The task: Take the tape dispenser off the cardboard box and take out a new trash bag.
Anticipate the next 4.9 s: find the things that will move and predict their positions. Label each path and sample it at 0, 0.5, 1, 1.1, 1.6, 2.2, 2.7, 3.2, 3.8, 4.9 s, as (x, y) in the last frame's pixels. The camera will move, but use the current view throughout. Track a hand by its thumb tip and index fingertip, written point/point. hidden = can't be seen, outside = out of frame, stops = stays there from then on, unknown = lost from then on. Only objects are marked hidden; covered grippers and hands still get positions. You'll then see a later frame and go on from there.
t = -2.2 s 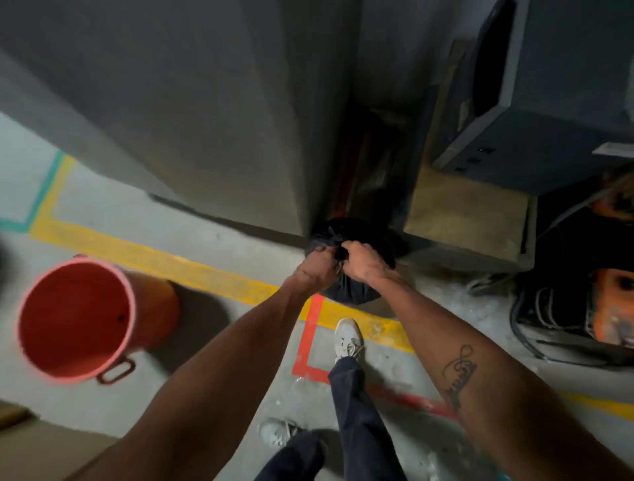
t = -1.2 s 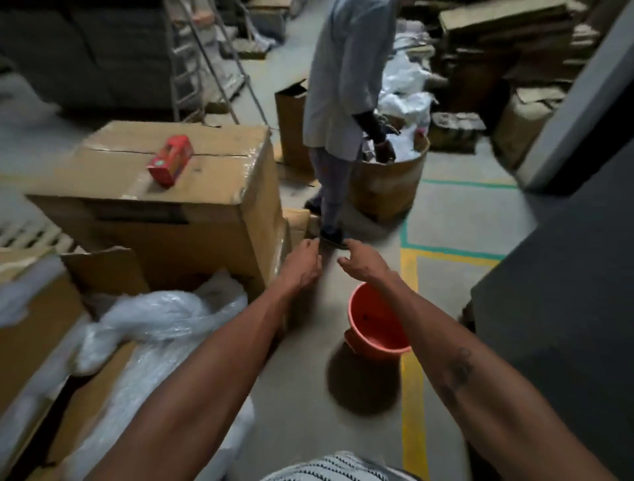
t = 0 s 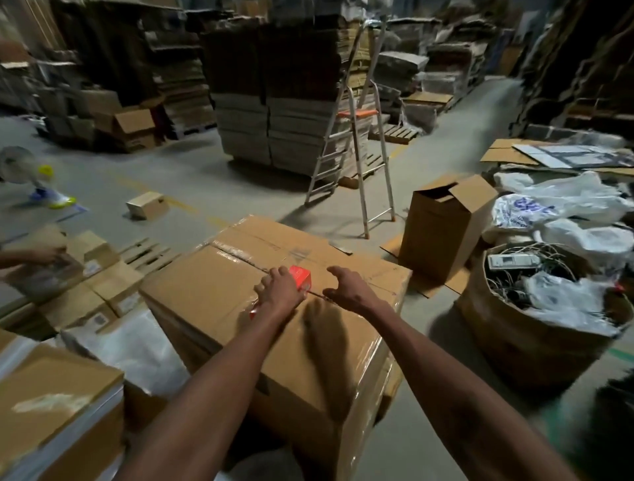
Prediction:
long red carton: (284, 289) (320, 287) (330, 294) (333, 296) (337, 298) (342, 297) (342, 287) (336, 295) (335, 299) (335, 303)
left hand: (307, 291)/(283, 273) (316, 314)/(322, 283) (333, 318)/(331, 291) (337, 320)/(334, 293) (341, 323)/(337, 295) (345, 320)/(337, 291) (341, 300)/(346, 275) (337, 317)/(346, 288) (339, 318)/(345, 289) (336, 322)/(346, 294)
right hand: (324, 291)/(330, 268) (339, 307)/(337, 285) (345, 316)/(345, 299) (348, 317)/(348, 298) (359, 321)/(356, 301) (369, 323)/(369, 327) (370, 293)/(373, 286) (367, 304)/(366, 298) (364, 306)/(369, 296) (356, 314)/(358, 297)

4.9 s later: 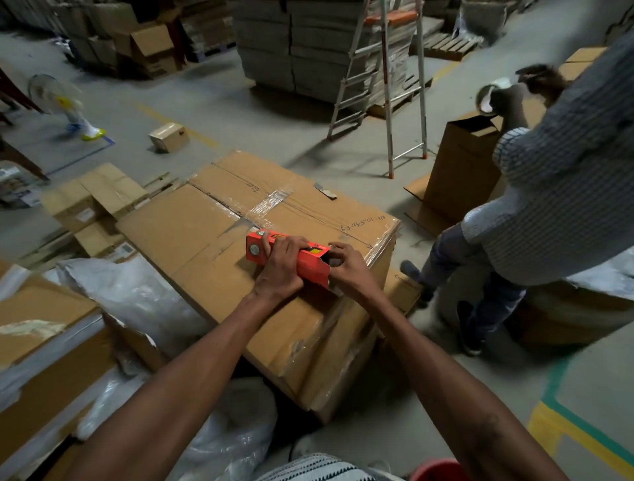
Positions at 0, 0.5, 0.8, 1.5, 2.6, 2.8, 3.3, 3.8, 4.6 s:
long red carton: (290, 257) (290, 254) (294, 252) (300, 245) (310, 236) stops
roll of black trash bags: hidden (333, 256) (354, 265) (369, 262) (435, 304) (460, 354) outside outside outside
left hand: (295, 276)/(307, 247) (293, 272)/(308, 244) (301, 265)/(311, 241) (315, 260)/(319, 242) (452, 298)/(442, 291) (492, 345)/(465, 332) outside outside outside
right hand: (316, 270)/(326, 251) (319, 271)/(325, 263) (362, 276)/(365, 270) (372, 269)/(373, 254) (462, 309)/(444, 307) (487, 348)/(468, 355) outside outside outside

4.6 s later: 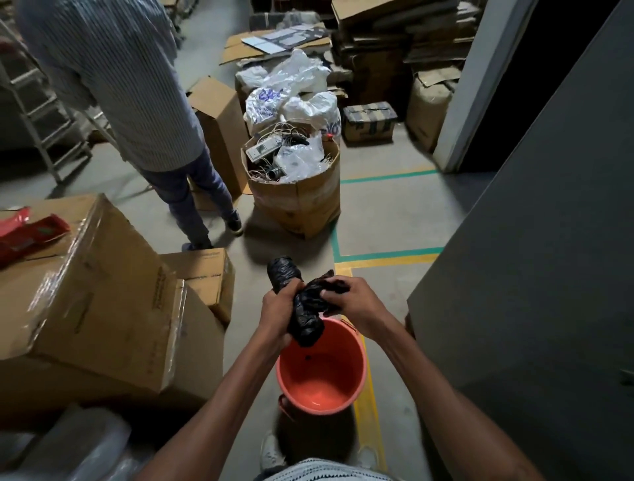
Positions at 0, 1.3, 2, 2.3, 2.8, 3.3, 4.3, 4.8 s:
roll of black trash bags: (295, 301) (275, 313) (268, 306) (259, 307) (256, 303) (254, 322) (254, 305) (266, 296)
left hand: (304, 286)/(305, 289) (291, 295)/(296, 293) (282, 291)/(283, 290) (278, 297)/(279, 294) (272, 291)/(273, 285) (269, 313)/(273, 313) (270, 293)/(275, 295) (287, 272)/(290, 287)
right hand: (318, 297)/(316, 286) (321, 285)/(316, 282) (269, 278)/(275, 260) (309, 307)/(290, 314) (253, 291)/(263, 273) (265, 318)/(285, 321) (264, 295)/(284, 318) (280, 282)/(278, 292)

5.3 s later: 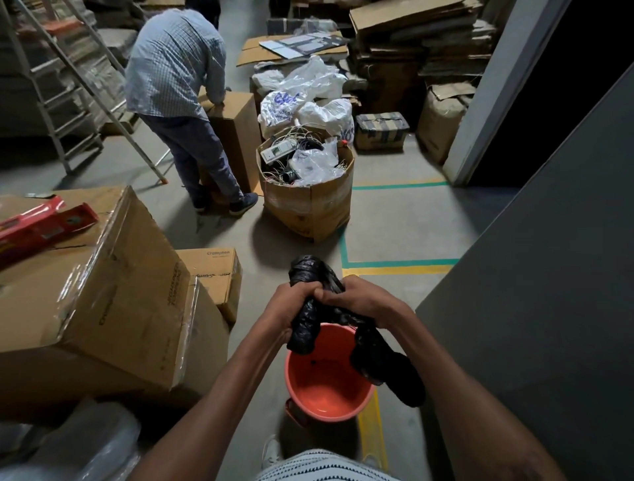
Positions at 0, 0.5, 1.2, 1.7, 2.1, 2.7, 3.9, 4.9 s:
roll of black trash bags: (305, 304) (306, 287) (302, 311) (302, 325) (294, 314) (298, 327) (297, 337) (300, 318)
left hand: (326, 294)/(325, 296) (331, 277)/(325, 282) (325, 304)/(318, 305) (315, 307)/(317, 318) (314, 304)/(309, 305) (316, 316)/(315, 318) (320, 318)/(312, 325) (319, 297)/(316, 306)
right hand: (310, 293)/(322, 308) (314, 286)/(308, 293) (319, 313)/(315, 313) (312, 320)/(326, 325) (324, 321)/(323, 332) (337, 313)/(352, 314) (316, 328)/(319, 332) (319, 316)/(316, 313)

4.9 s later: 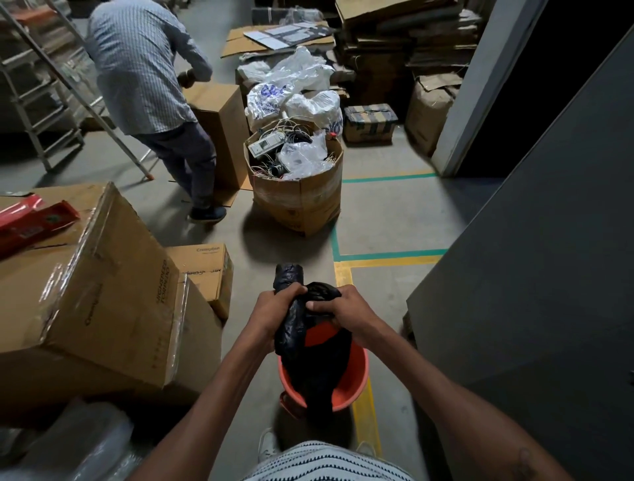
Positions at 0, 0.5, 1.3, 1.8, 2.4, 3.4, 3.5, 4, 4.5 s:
left hand: (308, 289)/(306, 298) (309, 301)/(307, 303) (313, 300)/(311, 304) (312, 289)/(308, 295) (308, 299)/(311, 303) (309, 312)/(312, 306) (310, 314)/(317, 306) (320, 302)/(325, 302) (293, 290)/(302, 297)
right hand: (308, 308)/(305, 305) (315, 306)/(322, 311) (305, 314)/(306, 313) (306, 307)/(308, 306) (302, 315)/(313, 317) (308, 317)/(321, 327) (311, 316)/(319, 327) (320, 296)/(334, 312) (334, 285)/(352, 295)

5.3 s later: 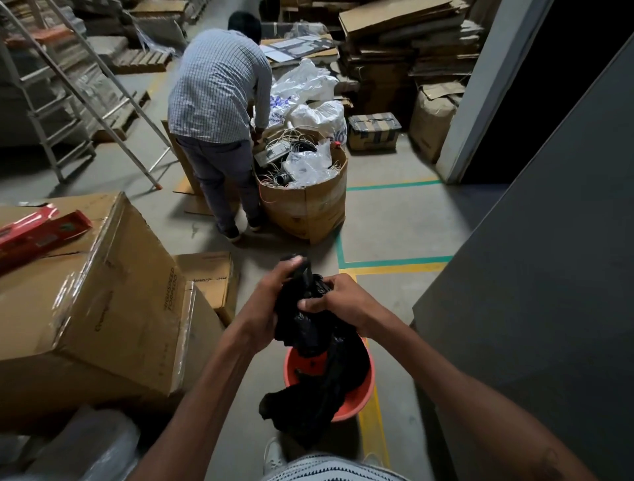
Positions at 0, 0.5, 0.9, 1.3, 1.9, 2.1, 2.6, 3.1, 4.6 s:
roll of black trash bags: (302, 305) (286, 310) (280, 306) (266, 282) (262, 262) (267, 254) (261, 246) (268, 243) (256, 252)
left hand: (303, 264)/(323, 285) (306, 293)/(304, 296) (293, 290)/(289, 290) (278, 260)/(278, 264) (270, 239)/(269, 244) (273, 232)/(279, 234) (265, 221)/(259, 227) (270, 221)/(266, 226) (266, 230)/(262, 237)
right hand: (300, 305)/(301, 301) (320, 293)/(319, 301) (320, 284)/(313, 288) (292, 258)/(290, 264) (293, 260)/(286, 253) (295, 236)/(292, 231) (297, 253)/(302, 240) (305, 250)/(306, 239) (327, 244)/(323, 234)

